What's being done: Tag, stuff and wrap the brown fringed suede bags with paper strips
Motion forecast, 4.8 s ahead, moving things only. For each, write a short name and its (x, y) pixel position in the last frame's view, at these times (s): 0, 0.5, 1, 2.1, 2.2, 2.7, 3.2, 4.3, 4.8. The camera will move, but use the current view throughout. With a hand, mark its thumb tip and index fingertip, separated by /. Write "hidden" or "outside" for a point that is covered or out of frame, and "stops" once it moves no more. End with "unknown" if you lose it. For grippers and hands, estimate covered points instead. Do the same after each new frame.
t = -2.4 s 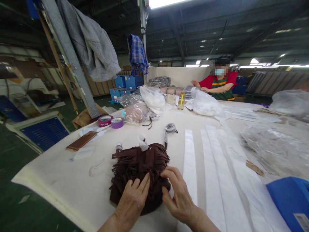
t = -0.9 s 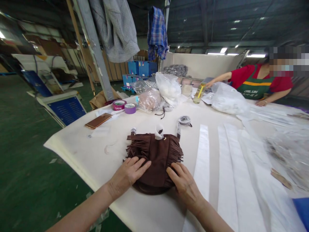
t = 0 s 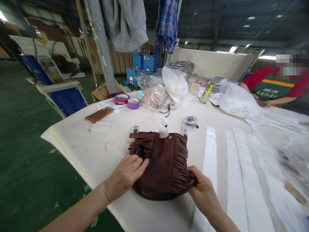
brown fringed suede bag: (160, 164) (161, 156) (163, 156) (158, 156) (159, 155) (159, 161) (159, 158) (160, 156) (162, 152)
left hand: (141, 166)/(149, 159) (138, 157)/(149, 153) (135, 160)/(148, 155) (140, 167)/(152, 160) (136, 169)/(150, 163) (159, 164)/(160, 150) (156, 163)/(159, 152) (155, 137)/(156, 135) (167, 143)/(166, 138)
right hand: (190, 180)/(185, 176) (182, 166)/(188, 166) (182, 172)/(186, 168) (161, 175)/(157, 160) (160, 175)/(157, 160) (166, 179)/(160, 164) (159, 176)/(159, 159) (167, 154)/(168, 142) (165, 153)/(168, 142)

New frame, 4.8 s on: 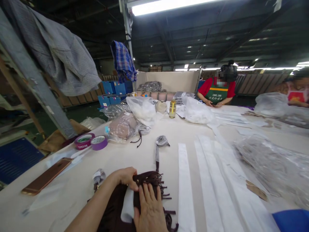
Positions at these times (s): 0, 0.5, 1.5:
left hand: (136, 190)/(136, 181) (139, 174)/(143, 169) (136, 175)/(141, 172)
right hand: (133, 207)/(138, 187) (133, 211)/(139, 187) (186, 221)/(180, 206)

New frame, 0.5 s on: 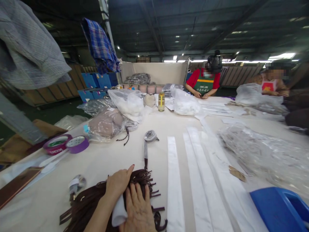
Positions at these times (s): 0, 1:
right hand: (119, 216)/(126, 189) (175, 216)/(170, 201)

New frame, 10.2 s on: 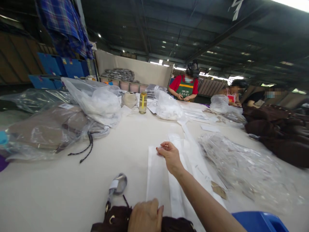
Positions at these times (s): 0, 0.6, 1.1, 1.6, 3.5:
brown fringed suede bag: (142, 223) outside outside outside outside
white paper strip: (157, 177) outside outside outside outside
left hand: (156, 206)/(157, 214) outside outside outside outside
right hand: (157, 148)/(161, 147) (172, 190)/(178, 184) outside unknown

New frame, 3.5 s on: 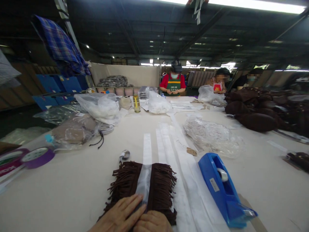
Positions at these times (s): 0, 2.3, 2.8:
brown fringed suede bag: (142, 193) (143, 182) (144, 180)
white paper strip: (143, 184) (146, 173) (145, 171)
left hand: (133, 225)/(145, 210) (136, 202)/(151, 189) (134, 203)/(151, 184)
right hand: outside (160, 226)/(157, 212) (163, 213)/(163, 208)

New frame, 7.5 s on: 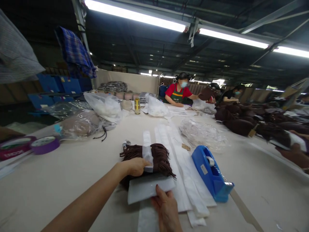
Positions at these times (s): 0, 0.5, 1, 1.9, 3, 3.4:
grey flat plastic board: (151, 188) (149, 184) (157, 185) hidden (151, 182) (156, 175)
left hand: (140, 170)/(153, 169) (137, 173)/(152, 166) (138, 190)/(151, 168) (136, 190)/(151, 181) (145, 180)/(152, 176) (144, 173)/(148, 170)
right hand: (157, 183)/(159, 185) (153, 181)/(156, 184) (151, 188)/(149, 191) (162, 190)/(150, 180) (161, 184)/(154, 177) (162, 190)/(163, 186)

